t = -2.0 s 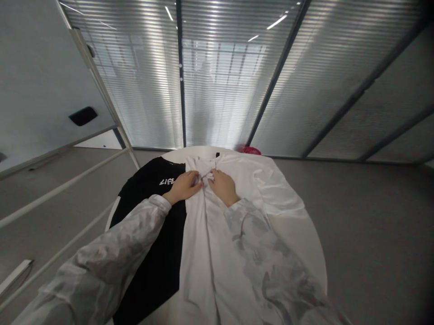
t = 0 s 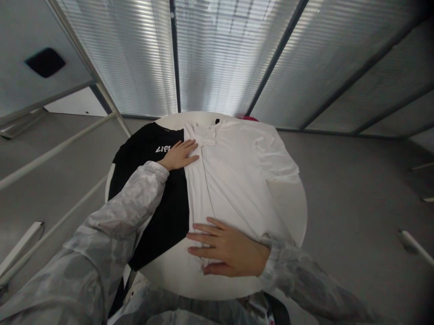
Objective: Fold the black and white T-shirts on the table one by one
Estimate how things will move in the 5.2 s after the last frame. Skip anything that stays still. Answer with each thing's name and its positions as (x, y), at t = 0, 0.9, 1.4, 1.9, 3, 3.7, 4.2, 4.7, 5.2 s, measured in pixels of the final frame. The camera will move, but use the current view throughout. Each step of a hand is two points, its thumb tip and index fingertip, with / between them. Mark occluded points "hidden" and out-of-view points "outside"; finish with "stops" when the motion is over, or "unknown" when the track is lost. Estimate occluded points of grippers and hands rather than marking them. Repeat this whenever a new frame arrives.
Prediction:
white T-shirt: (229, 190) (229, 194) (222, 194) (218, 193) (219, 193) (222, 189) (223, 188) (219, 186) (218, 187)
left hand: (198, 157)/(198, 145) (198, 157)/(199, 145) (198, 158)/(200, 145) (196, 146)/(196, 149) (190, 131)/(185, 132) (200, 133)/(198, 125) (205, 140)/(208, 139) (199, 135)/(203, 136) (199, 126)/(200, 125)

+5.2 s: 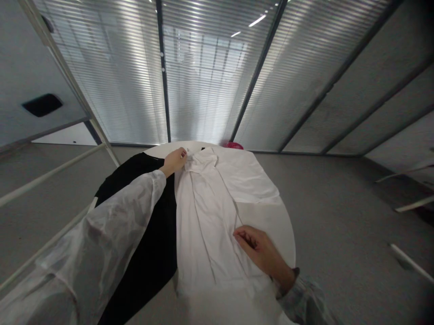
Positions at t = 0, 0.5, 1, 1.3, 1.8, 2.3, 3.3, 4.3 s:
left hand: (186, 156)/(186, 155) (196, 153)/(194, 154) (204, 153)/(197, 155) (210, 151)/(204, 149) (209, 145)/(206, 145) (216, 141)/(212, 139) (211, 185)/(210, 180) outside/(170, 297)
right hand: (236, 236)/(235, 241) (235, 232)/(227, 222) (235, 234)/(225, 220) (236, 235)/(225, 220) (236, 235)/(226, 219) (237, 235)/(226, 218) (243, 269)/(236, 253) (226, 287)/(231, 280)

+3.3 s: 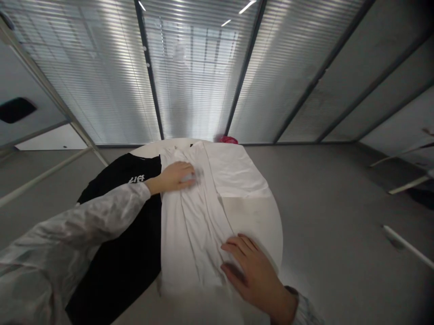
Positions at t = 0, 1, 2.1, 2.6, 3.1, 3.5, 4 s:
white T-shirt: (193, 215) (184, 214) (185, 213) (176, 222) (173, 228) (174, 209) (182, 188)
left hand: (195, 183)/(195, 177) outside/(149, 299) (164, 309)/(168, 295) (138, 305)/(145, 307) outside/(151, 299) (155, 194)/(158, 202) (164, 161)/(158, 160)
right hand: (226, 265)/(219, 249) (209, 284)/(212, 277) (210, 289)/(199, 266) (213, 301)/(202, 301) (202, 286)/(203, 281) (192, 192)/(192, 192) (197, 163)/(198, 156)

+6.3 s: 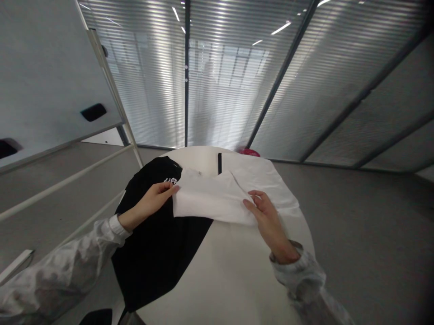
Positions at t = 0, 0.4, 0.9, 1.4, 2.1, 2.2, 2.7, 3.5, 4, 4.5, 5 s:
white T-shirt: (212, 197) (203, 223) (205, 223) (205, 222) (204, 220) (205, 219) (222, 199) (250, 178) (256, 182) (254, 182) (250, 182)
left hand: (181, 187)/(174, 197) (174, 232)/(168, 236) (190, 183)/(183, 186) (191, 183)/(185, 184) (190, 184)/(184, 182) (190, 183)/(185, 182) (203, 165)/(197, 161) (227, 187)/(220, 188) (229, 196)/(222, 202) (243, 212)/(243, 191) (200, 191)/(196, 180)
right hand: (246, 199)/(250, 194) (238, 242)/(241, 235) (231, 187)/(234, 189) (227, 186)/(231, 182) (227, 193)/(227, 189) (228, 192)/(229, 188) (247, 179)/(252, 175) (267, 193)/(272, 190) (282, 200)/(286, 197) (264, 198)/(266, 185) (250, 201)/(254, 187)

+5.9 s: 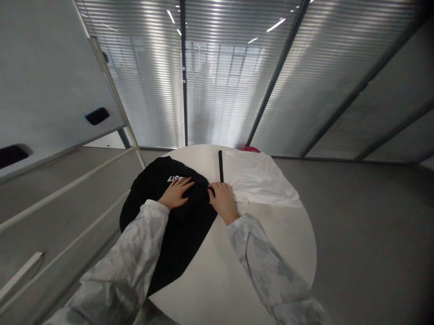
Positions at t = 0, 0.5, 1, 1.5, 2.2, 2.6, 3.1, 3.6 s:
black printed T-shirt: (173, 217) (175, 217) (182, 214) (182, 214) (209, 206) stops
left hand: (191, 197)/(195, 183) (191, 185)/(190, 182) (182, 173)/(178, 172) (184, 170)/(178, 168) (180, 165)/(172, 159) (172, 166)/(171, 165) (189, 187)/(191, 175) (184, 216)/(190, 193)
right hand: (209, 189)/(207, 186) (227, 179)/(225, 182) (252, 171)/(251, 176) (248, 178)/(250, 177) (249, 167)/(257, 161) (258, 168)/(259, 167) (244, 188)/(242, 178) (240, 229)/(235, 218)

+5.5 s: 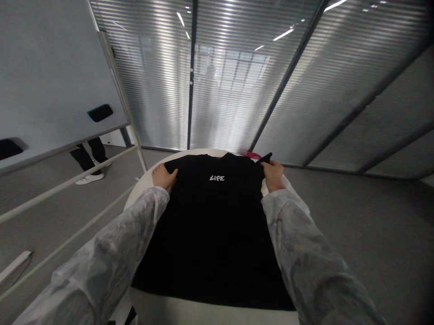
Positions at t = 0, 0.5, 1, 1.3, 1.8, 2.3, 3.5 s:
left hand: (176, 170)/(166, 165) (176, 170)/(167, 165) (208, 170)/(201, 172) (228, 171)/(220, 174) (221, 170)/(218, 167) (224, 169)/(220, 167) (227, 164)/(226, 162)
right hand: (261, 162)/(260, 162) (233, 173)/(232, 168) (258, 218)/(257, 211) (266, 239)/(263, 232) (260, 270)/(248, 250) (260, 276)/(248, 267) (249, 293)/(237, 277)

